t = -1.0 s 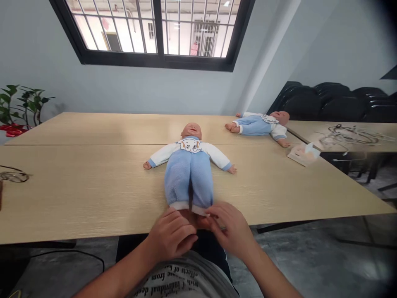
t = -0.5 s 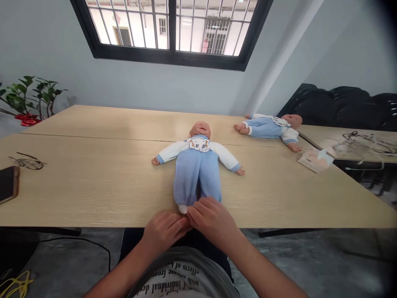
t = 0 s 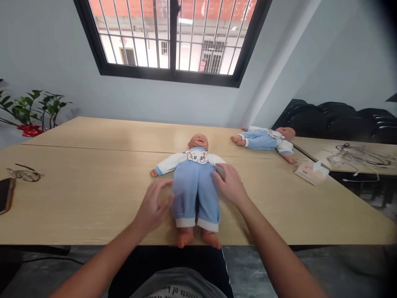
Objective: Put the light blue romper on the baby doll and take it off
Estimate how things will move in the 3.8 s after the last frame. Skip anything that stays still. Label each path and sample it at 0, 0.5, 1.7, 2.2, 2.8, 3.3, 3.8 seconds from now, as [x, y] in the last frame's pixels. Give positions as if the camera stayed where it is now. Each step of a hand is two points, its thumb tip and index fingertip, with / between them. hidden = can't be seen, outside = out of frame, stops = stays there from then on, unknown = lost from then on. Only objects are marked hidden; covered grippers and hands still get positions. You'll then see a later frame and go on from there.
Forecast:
baby doll in light blue romper: [197, 178] [197, 177] [197, 176] [197, 174] [198, 174] [198, 175] [188, 160]
left hand: [172, 193]/[173, 181] [169, 167]/[171, 156] [171, 164]/[179, 161] [162, 157]/[167, 158] [183, 168]/[185, 162] [205, 218]/[216, 202] [210, 192]/[212, 180]
right hand: [215, 172]/[215, 166] [221, 166]/[218, 159] [215, 169]/[214, 164] [231, 160]/[226, 161] [221, 162]/[218, 160] [209, 170]/[206, 163] [218, 162]/[216, 159]

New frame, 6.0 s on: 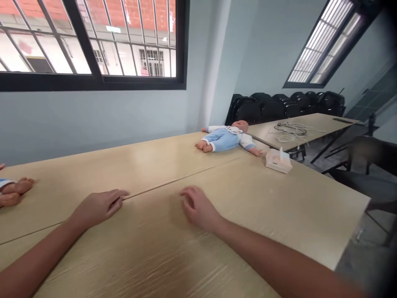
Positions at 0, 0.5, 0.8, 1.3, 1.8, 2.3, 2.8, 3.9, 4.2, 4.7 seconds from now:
baby doll in white top with blue cuffs: [227, 138] [226, 138] [226, 139] [215, 142] [190, 162] [168, 201] [165, 214] [162, 214] [159, 216] [164, 210]
light blue romper with elephant patch: [222, 141] [222, 139] [222, 140] [211, 144] [189, 170] [173, 226] [173, 244] [169, 238] [166, 240] [169, 237]
left hand: [121, 201]/[127, 195] [118, 194]/[119, 194] [117, 193]/[118, 193] [116, 192]/[117, 192] [112, 201]/[116, 199] outside/[144, 277] [133, 198]/[137, 183] [114, 279]/[113, 268] [116, 286]/[118, 271] [131, 276]/[136, 245]
right hand: [187, 201]/[180, 196] [215, 142]/[217, 140] [208, 143]/[210, 144] [206, 152]/[202, 157] [212, 190]/[208, 199] [225, 284]/[223, 287] [145, 211]/[157, 219] [133, 212]/[132, 201] [134, 219]/[129, 220] [142, 191]/[136, 193]

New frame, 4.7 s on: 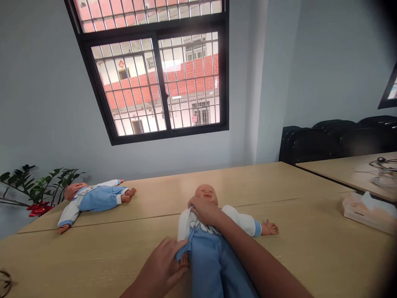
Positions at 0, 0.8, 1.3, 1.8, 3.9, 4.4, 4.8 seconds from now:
baby doll in white top with blue cuffs: [207, 238] [210, 234] [212, 234] [212, 236] [197, 224] [198, 225] [192, 229]
light blue romper with elephant patch: [211, 261] [216, 253] [213, 249] [210, 251] hidden hidden hidden
left hand: [184, 267]/[189, 244] [182, 256]/[193, 255] [220, 219]/[226, 211] [221, 216]/[228, 214] [209, 211]/[206, 201] [208, 209]/[208, 203] outside
right hand: [193, 208]/[189, 209] [215, 204]/[212, 206] [233, 227]/[222, 209] [231, 220]/[226, 220] unknown

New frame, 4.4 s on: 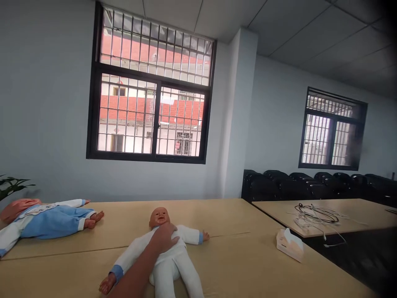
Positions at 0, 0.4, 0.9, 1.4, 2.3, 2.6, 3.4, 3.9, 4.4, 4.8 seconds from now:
light blue romper with elephant patch: hidden hidden [207, 296] [177, 212] outside outside outside outside outside outside
left hand: [179, 235]/[179, 229] outside outside/[173, 295] [144, 186]/[147, 195] outside outside outside/[172, 269] [171, 294]/outside outside [166, 288]/[173, 280]

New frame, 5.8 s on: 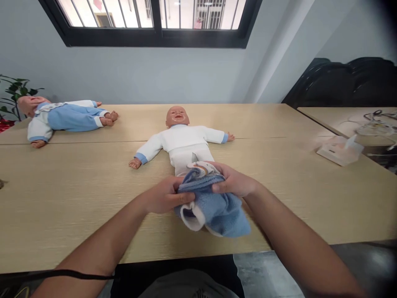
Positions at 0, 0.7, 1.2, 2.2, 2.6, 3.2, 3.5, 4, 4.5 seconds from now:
baby doll in white top with blue cuffs: [185, 147] [186, 150] [190, 152] [190, 147] [190, 149] [193, 147] [195, 147] [191, 146] hidden
light blue romper with elephant patch: [211, 201] [226, 221] [231, 231] [229, 231] [216, 218] [220, 217] [220, 217] [212, 208] [207, 203]
left hand: [197, 197]/[196, 195] [206, 242]/[219, 229] [222, 243]/[226, 242] [198, 212]/[200, 224] [186, 186]/[180, 186] [194, 185]/[198, 184] [189, 181]/[192, 181] [185, 178]/[179, 183] [182, 175]/[190, 168]
right hand: [210, 193]/[191, 173] [195, 167]/[196, 174] [190, 178]/[196, 180] [206, 156]/[205, 146] [193, 173]/[196, 145] [205, 157]/[203, 157] [205, 171]/[198, 171] [198, 167]/[193, 155] unknown

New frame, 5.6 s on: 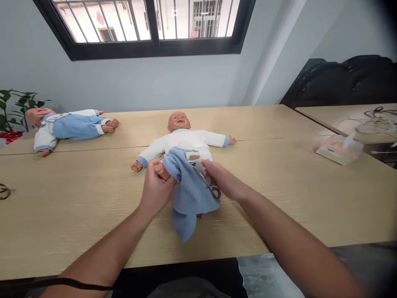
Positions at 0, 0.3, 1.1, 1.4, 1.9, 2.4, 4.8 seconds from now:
baby doll in white top with blue cuffs: [186, 150] [188, 151] [190, 158] [192, 156] stops
light blue romper with elephant patch: [191, 187] [193, 172] [191, 184] [189, 189] [198, 184] [196, 192] [201, 196]
left hand: [176, 172]/[167, 166] [170, 177]/[157, 171] [166, 224]/[155, 223] [155, 199]/[150, 213] [183, 144]/[185, 145] [193, 163]/[191, 153] [202, 198]/[204, 188]
right hand: [197, 167]/[194, 176] [220, 141]/[221, 148] [206, 158]/[201, 156] [211, 155]/[203, 145] [226, 140]/[216, 143] [207, 158]/[208, 166] [214, 159]/[208, 178]

